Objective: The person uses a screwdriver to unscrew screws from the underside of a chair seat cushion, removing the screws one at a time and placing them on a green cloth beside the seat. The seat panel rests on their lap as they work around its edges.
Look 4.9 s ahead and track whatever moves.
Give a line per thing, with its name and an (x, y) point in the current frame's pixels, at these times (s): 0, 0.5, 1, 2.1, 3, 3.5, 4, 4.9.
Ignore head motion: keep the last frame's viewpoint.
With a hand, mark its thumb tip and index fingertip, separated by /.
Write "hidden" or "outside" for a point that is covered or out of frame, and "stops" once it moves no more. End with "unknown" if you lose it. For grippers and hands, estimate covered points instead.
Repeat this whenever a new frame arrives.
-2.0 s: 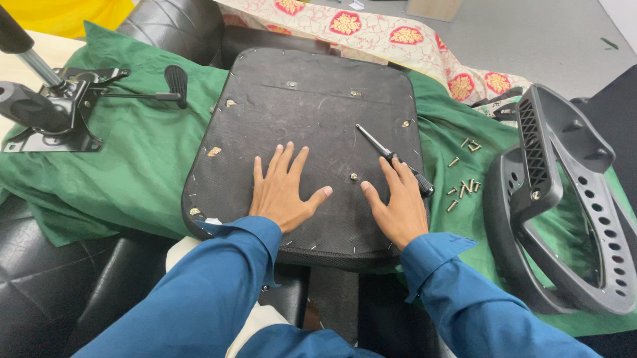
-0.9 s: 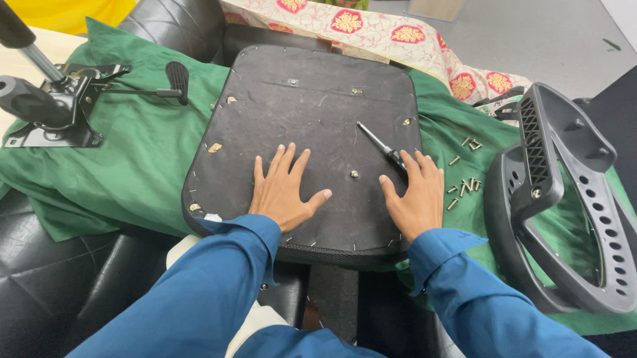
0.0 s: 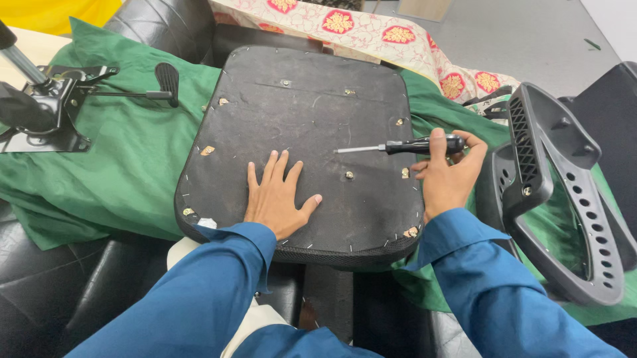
black-handled screwdriver: (403, 146) (421, 149) (415, 141) (397, 138) (395, 139) (376, 128) (381, 128) (381, 132)
left hand: (317, 200)/(296, 163) (346, 206)/(346, 171) stops
right hand: (437, 134)/(453, 135) (444, 126)/(462, 104) (417, 122)/(454, 98) (395, 124)/(430, 101) (392, 125)/(426, 103) (386, 106)/(397, 79) (395, 96)/(402, 74) (408, 97)/(404, 84)

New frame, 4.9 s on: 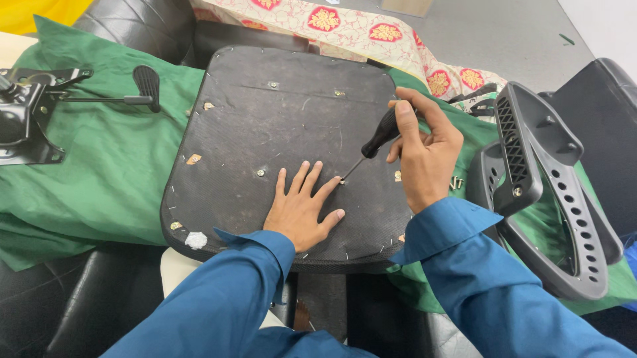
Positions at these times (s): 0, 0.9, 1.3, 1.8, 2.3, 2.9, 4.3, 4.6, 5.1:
black-handled screwdriver: (376, 143) (380, 144) (379, 146) (379, 144) (380, 144) (383, 143) (392, 145) stops
right hand: (403, 106)/(398, 93) (406, 113)/(412, 93) (403, 111)/(405, 96) (406, 115)/(411, 97) (410, 110)/(410, 95) (416, 110)/(419, 91) (434, 117)/(433, 97) (420, 114)/(426, 95) (416, 115)/(425, 96)

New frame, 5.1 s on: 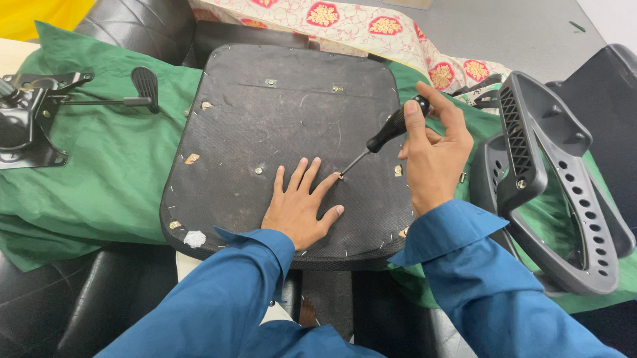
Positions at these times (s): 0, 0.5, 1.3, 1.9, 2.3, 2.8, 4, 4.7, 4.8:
black-handled screwdriver: (383, 137) (384, 140) (387, 144) (382, 136) (383, 139) (389, 139) (391, 142) (395, 153) (384, 159)
left hand: (340, 210)/(335, 172) (340, 209)/(334, 172) (339, 209)/(333, 172) (340, 207)/(334, 171) (340, 208)/(334, 171) (340, 210)/(334, 173) (342, 211)/(335, 174) (339, 182)/(340, 174) (341, 180)/(339, 173)
right hand: (410, 106)/(420, 87) (415, 113)/(426, 92) (417, 115)/(418, 96) (411, 112)/(419, 90) (412, 109)/(416, 93) (419, 111)/(423, 89) (416, 116)/(422, 97) (411, 166)/(417, 152) (395, 181)/(402, 167)

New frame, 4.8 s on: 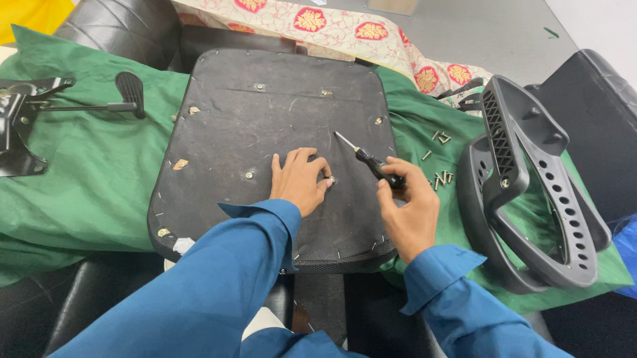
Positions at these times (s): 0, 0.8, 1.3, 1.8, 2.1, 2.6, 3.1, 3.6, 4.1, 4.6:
black-handled screwdriver: (369, 161) (358, 166) (358, 166) (358, 167) (359, 166) (351, 163) stops
silver screw: (331, 180) (331, 178) (332, 177) (337, 172) (333, 172) (342, 182) (351, 173) (407, 184) hidden hidden
left hand: (329, 183)/(326, 176) (335, 180)/(327, 170) (338, 180)/(327, 171) (343, 176)/(330, 171) (341, 159)/(330, 164) (346, 170)/(339, 170) (330, 175)/(321, 164) (304, 197)/(286, 158) stops
right hand: (381, 183)/(387, 169) (360, 202)/(369, 179) (360, 202)/(369, 179) (359, 203)/(368, 180) (356, 204)/(368, 179) (351, 194)/(363, 176) (353, 181)/(356, 175) (408, 187)/(414, 189) (360, 180)/(378, 168) (353, 184)/(368, 174)

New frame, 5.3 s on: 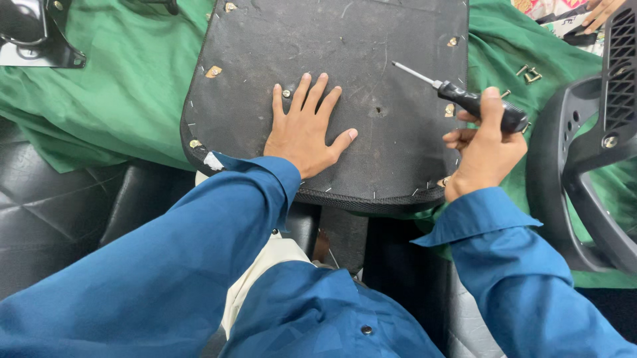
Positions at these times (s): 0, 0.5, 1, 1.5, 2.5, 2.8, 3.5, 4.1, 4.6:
black-handled screwdriver: (459, 96) (479, 110) (553, 127) (551, 137) (549, 153) (547, 154) (538, 141) (532, 144) (536, 140)
right hand: (493, 95)/(478, 106) (518, 81)/(575, 72) (572, 116)/(626, 83) (570, 124)/(623, 95) (568, 143)/(621, 122) (563, 142)/(616, 120) (592, 109)/(619, 84) (608, 117)/(615, 110) (610, 101)/(620, 94)

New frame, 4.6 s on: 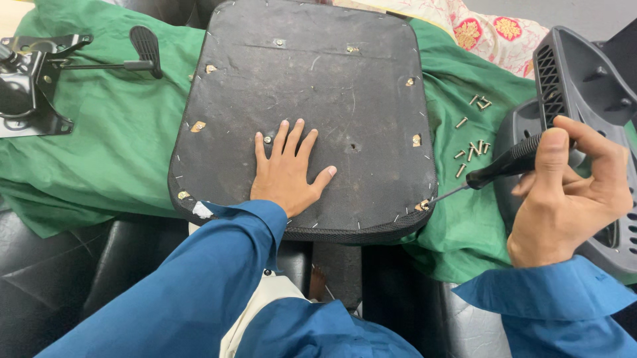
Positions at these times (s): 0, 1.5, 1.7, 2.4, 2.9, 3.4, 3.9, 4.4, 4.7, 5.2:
right hand: (554, 126)/(562, 119) (544, 134)/(556, 121) (568, 130)/(564, 118) (542, 127)/(552, 119) (548, 133)/(559, 122) (556, 127)/(562, 110) (555, 142)/(556, 118) (557, 132)/(559, 117) (566, 131)/(565, 107) (573, 139)/(564, 119)

